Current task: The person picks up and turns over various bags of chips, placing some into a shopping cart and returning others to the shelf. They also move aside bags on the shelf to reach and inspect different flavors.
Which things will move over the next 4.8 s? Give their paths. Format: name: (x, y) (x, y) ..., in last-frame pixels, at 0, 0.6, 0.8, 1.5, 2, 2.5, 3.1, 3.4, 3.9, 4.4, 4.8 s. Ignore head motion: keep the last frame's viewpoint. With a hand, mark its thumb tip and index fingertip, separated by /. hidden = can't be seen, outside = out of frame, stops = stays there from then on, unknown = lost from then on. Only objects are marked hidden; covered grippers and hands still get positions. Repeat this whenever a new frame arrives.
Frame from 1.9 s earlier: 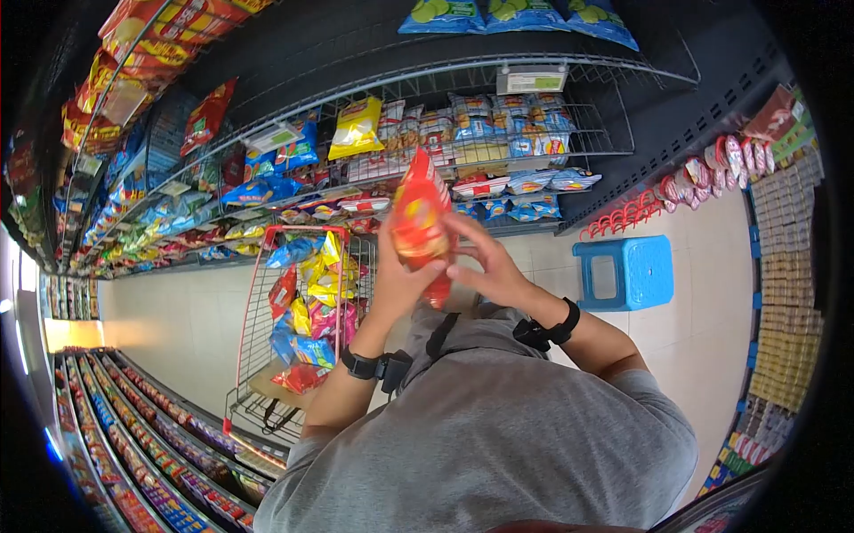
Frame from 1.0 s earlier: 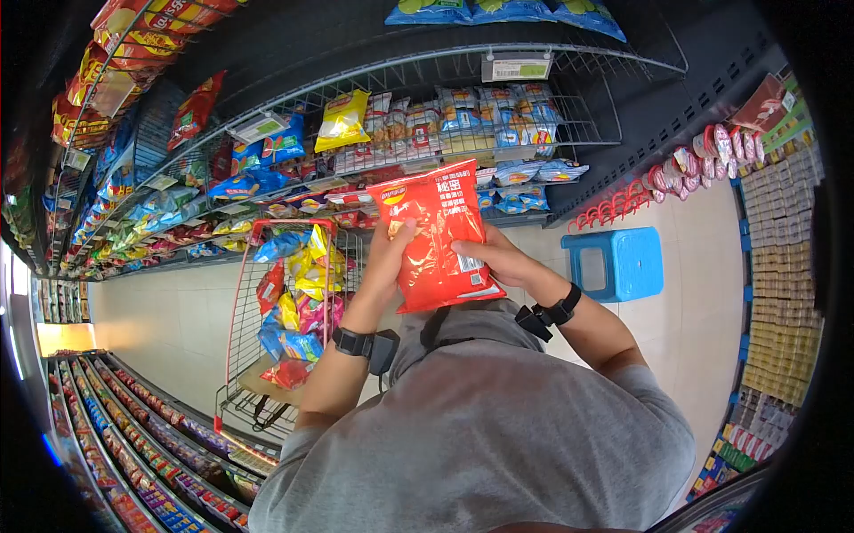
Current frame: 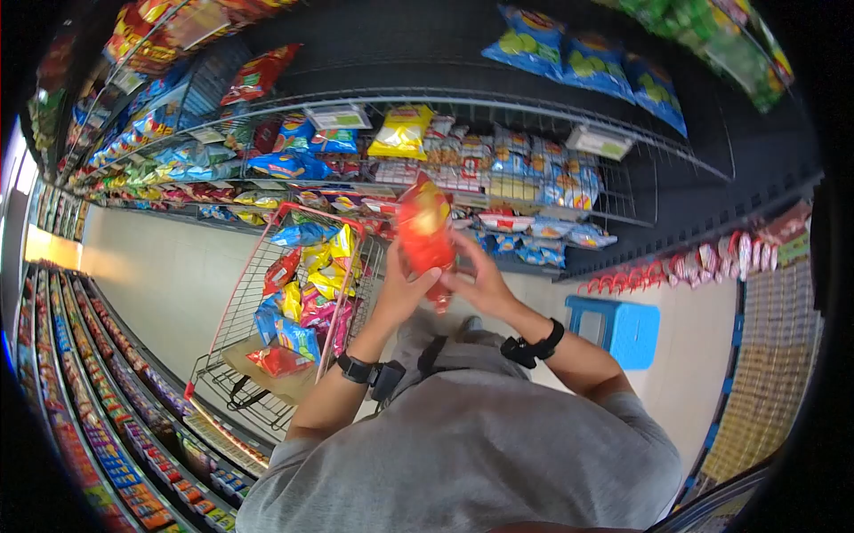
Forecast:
red Lay's chip bag: (426, 237) (312, 185) (258, 107) (298, 69) (305, 59) stops
left hand: (434, 267)/(412, 234) (295, 208)/(275, 173) (224, 106)/(227, 95) (238, 74)/(236, 84) (236, 75)/(233, 79) (207, 77)/(209, 73) (327, 287)/(333, 279) (340, 332)/(345, 322) (313, 353)/(315, 344) (282, 362)/(283, 352) (273, 370)/(274, 363)
right hand: (444, 278)/(451, 236) (329, 180)/(340, 149) (267, 79)/(291, 77) (294, 52)/(319, 54) (311, 42)/(319, 40) (249, 84)/(257, 63) (194, 384)/(125, 375) (261, 522)/(173, 508) (167, 507)/(140, 498) (147, 454)/(139, 463) (83, 407)/(82, 411)

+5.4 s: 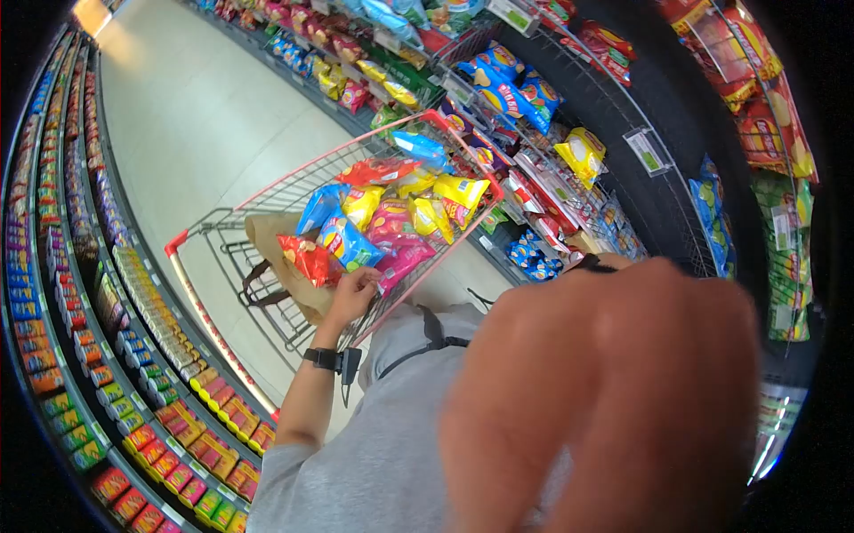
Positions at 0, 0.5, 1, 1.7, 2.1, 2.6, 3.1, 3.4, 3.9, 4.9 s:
pink Lay's chip bag: (403, 263) (403, 263) (409, 253) (404, 242) (509, 246) (598, 305) (620, 308) (626, 307) (612, 277) (607, 296)
left hand: (373, 285)/(376, 277) (401, 237)/(404, 249) (387, 235)/(398, 247) (394, 227)/(402, 233) (485, 295)/(479, 295) (599, 285)/(599, 271) (640, 306)/(640, 286) (635, 300)/(641, 272) (634, 292)/(630, 270) (639, 293)/(627, 284)
right hand: (568, 531)/outside (515, 286)/(507, 279) (521, 318)/(516, 309) (501, 290)/(492, 288) (569, 249)/(521, 236) (623, 318)/(620, 297) (646, 319)/(641, 303) (653, 317)/(649, 307) (646, 316)/(656, 296) (651, 308)/(638, 300)

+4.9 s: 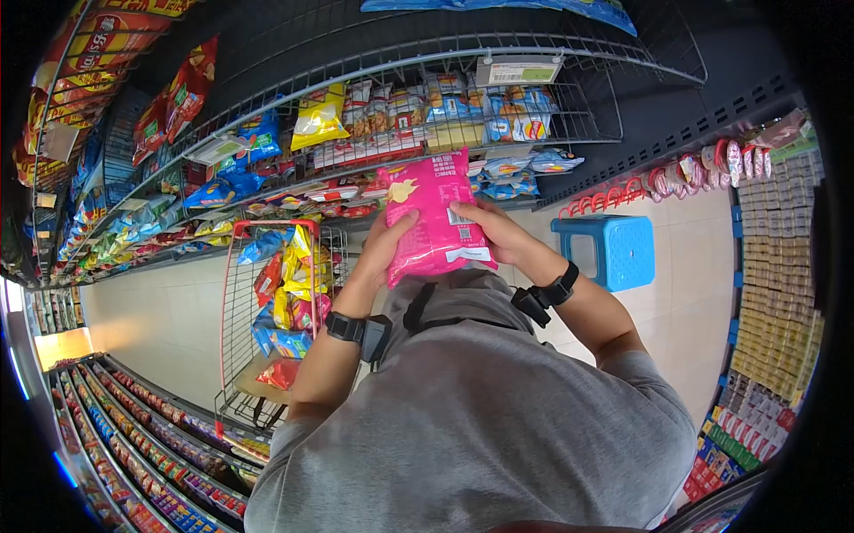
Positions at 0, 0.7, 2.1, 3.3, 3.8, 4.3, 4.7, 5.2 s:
pink Lay's chip bag: (435, 219) (425, 166) (541, 84) stops
yellow Lay's chip bag: (307, 277) (307, 277) (307, 277) (307, 277) (307, 279) (267, 301) (288, 278) (288, 270)
left hand: (414, 211)/(414, 203) (434, 187)/(414, 165) (376, 275)/(380, 265) (320, 288)/(327, 290) (310, 285)/(318, 290) (264, 305)/(274, 311) (300, 319)/(299, 309) (263, 290)/(269, 271)
right hand: (454, 204)/(446, 201) (461, 217)/(458, 173) (435, 245)/(432, 237) (308, 305)/(313, 301) (313, 297)/(317, 292) (365, 277)/(367, 276) (300, 245)/(291, 265) (285, 279)/(289, 247)

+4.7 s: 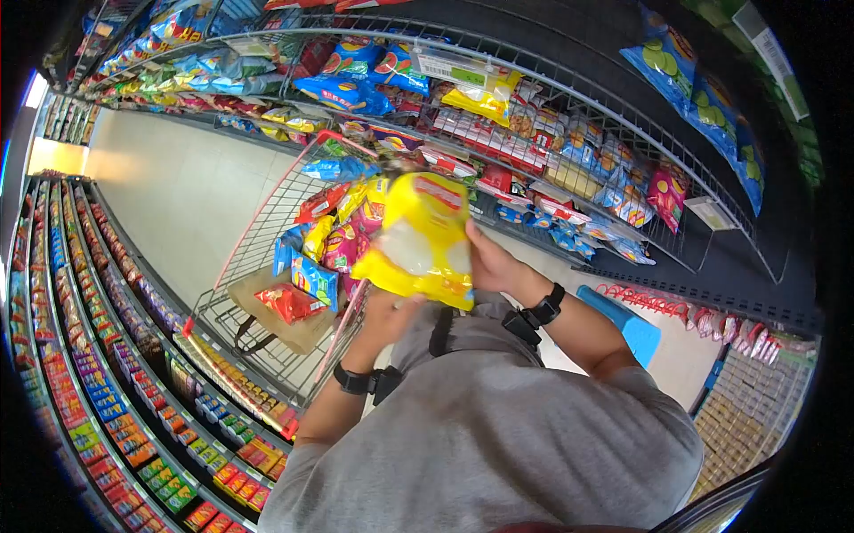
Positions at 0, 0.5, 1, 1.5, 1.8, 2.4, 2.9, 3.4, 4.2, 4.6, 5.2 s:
yellow Lay's chip bag: (420, 241) (420, 233) (390, 230) (379, 243) (387, 238) (381, 231) (357, 197) (374, 225) (385, 213) (387, 211) (424, 177)
left hand: (422, 295)/(423, 282) (368, 232)/(377, 213) (379, 236)/(362, 200) (360, 226)/(356, 191) (367, 210)/(367, 192) (355, 193)/(355, 180) (369, 213)/(357, 186) (365, 234)/(370, 204) (362, 204)/(370, 191) (375, 215)/(379, 199) (403, 213)/(395, 179)
right hand: (465, 220)/(429, 230) (431, 246)/(440, 211) (398, 240)/(413, 206) (395, 226)/(405, 207) (414, 213)/(418, 196) (387, 230)/(397, 206) (378, 225)/(389, 183) (396, 203)/(407, 176) (397, 207)/(401, 199) (396, 211)/(400, 202) (425, 208)/(449, 170)

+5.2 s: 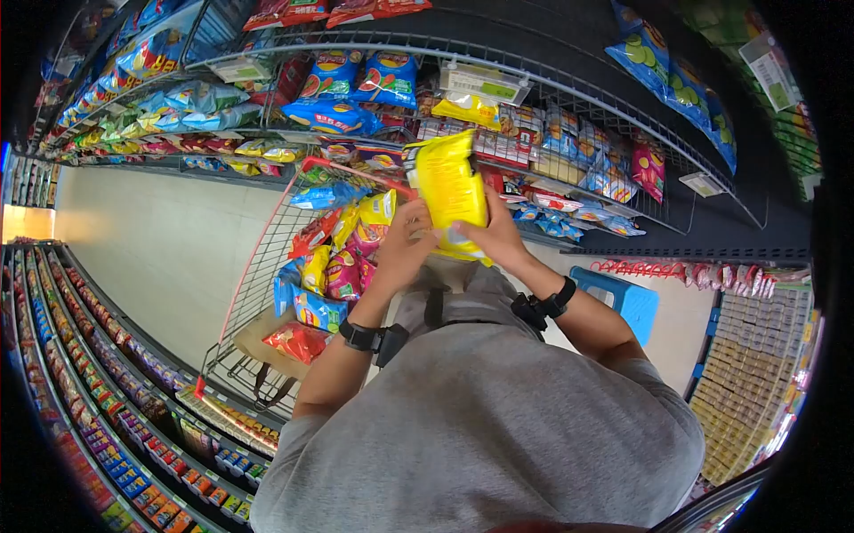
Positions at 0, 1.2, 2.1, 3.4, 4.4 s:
yellow Lay's chip bag: (451, 193) (530, 116) stops
pink Lay's chip bag: (343, 274) (343, 274) (343, 274) (335, 274) (572, 239)
left hand: (436, 232)/(417, 199) (522, 128)/(513, 114) (367, 300)/(369, 296) (350, 280)/(342, 264) (522, 225)/(526, 219)
right hand: (456, 224)/(470, 182) (543, 138)/(541, 128) (412, 220)/(404, 211) (367, 265)/(371, 265) (602, 261)/(597, 222)

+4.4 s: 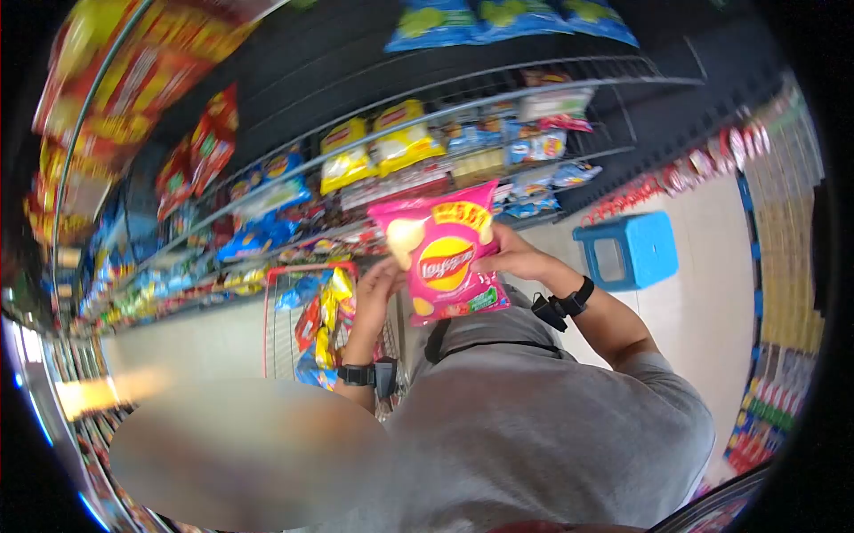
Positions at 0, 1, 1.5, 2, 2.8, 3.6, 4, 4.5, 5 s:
pink Lay's chip bag: (555, 101) (555, 101) (555, 101) (555, 101) (555, 101) (555, 100) (558, 104) (575, 97) (578, 94)
pink Lay's chip bag: (444, 256) (500, 204) (482, 228) (492, 224) (488, 139) (510, 107) (513, 114) stops
left hand: (391, 269)/(400, 259) (509, 238)/(479, 193) (466, 221)/(459, 211) (472, 211)/(471, 206) (500, 155)/(492, 143) (506, 94)/(496, 94) (508, 101)/(493, 97) (503, 103)/(487, 96) (504, 109)/(490, 101)
right hand: (472, 267)/(459, 227) (517, 214)/(514, 183) (514, 218)/(495, 207) (519, 214)/(504, 209) (510, 192)/(511, 144) (562, 104)/(574, 110) (573, 109)/(584, 112) (569, 118)/(575, 113) (560, 136)/(555, 131)

